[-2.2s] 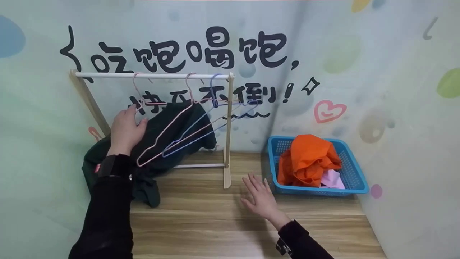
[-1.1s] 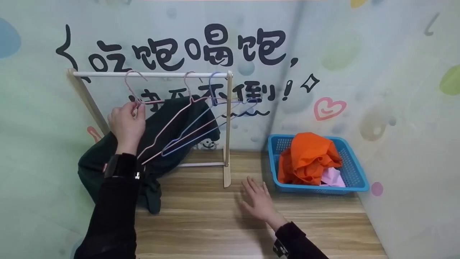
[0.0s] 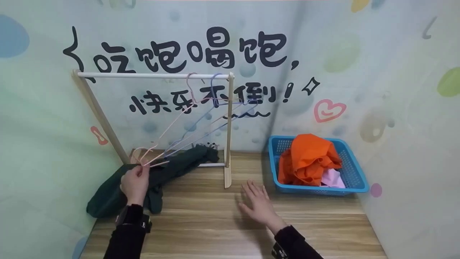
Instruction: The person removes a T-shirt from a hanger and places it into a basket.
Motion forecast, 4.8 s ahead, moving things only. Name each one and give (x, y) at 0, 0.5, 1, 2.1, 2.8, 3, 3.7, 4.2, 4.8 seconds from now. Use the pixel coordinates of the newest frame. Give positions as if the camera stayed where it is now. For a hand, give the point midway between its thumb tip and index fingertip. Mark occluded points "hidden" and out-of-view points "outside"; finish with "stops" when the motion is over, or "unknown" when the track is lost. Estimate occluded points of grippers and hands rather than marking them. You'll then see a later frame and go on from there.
dark green T-shirt: (152, 176) (161, 174) (175, 178) (200, 185) (201, 186) (204, 186) (204, 186) (211, 192) (209, 193)
pink wire hanger: (146, 169) (167, 184) (182, 189) (185, 176) (204, 182) (207, 183) (202, 179) (211, 185) (227, 184)
left hand: (145, 163) (170, 178) (190, 183) (182, 169) (205, 174) (208, 174) (200, 170) (209, 173) (208, 177)
right hand: (240, 189) (235, 188) (230, 185) (262, 171) (249, 176) (246, 179) (256, 175) (252, 176) (266, 179)

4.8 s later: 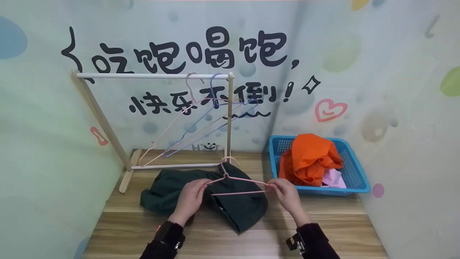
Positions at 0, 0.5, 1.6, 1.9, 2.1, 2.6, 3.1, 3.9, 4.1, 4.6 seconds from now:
pink wire hanger: (227, 185) (253, 177) (242, 174) (228, 160) (208, 154) (140, 138) (120, 134) (165, 117) (169, 119) (174, 118)
left hand: (209, 178) (196, 176) (196, 174) (179, 168) (158, 167) (110, 165) (96, 168) (122, 133) (125, 134) (127, 150)
right hand: (267, 180) (296, 175) (285, 170) (290, 163) (288, 165) (283, 169) (281, 172) (260, 178) (246, 183) (226, 197)

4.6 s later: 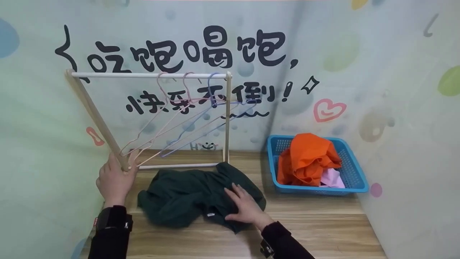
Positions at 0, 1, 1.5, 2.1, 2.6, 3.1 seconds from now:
dark green T-shirt: (203, 196) (205, 196) (208, 196) (252, 166) (312, 111) (308, 144)
left hand: (125, 152) (159, 175) (176, 179) (200, 187) (199, 189) (199, 191)
right hand: (225, 197) (224, 203) (240, 178) (285, 121) (363, 66) (339, 104)

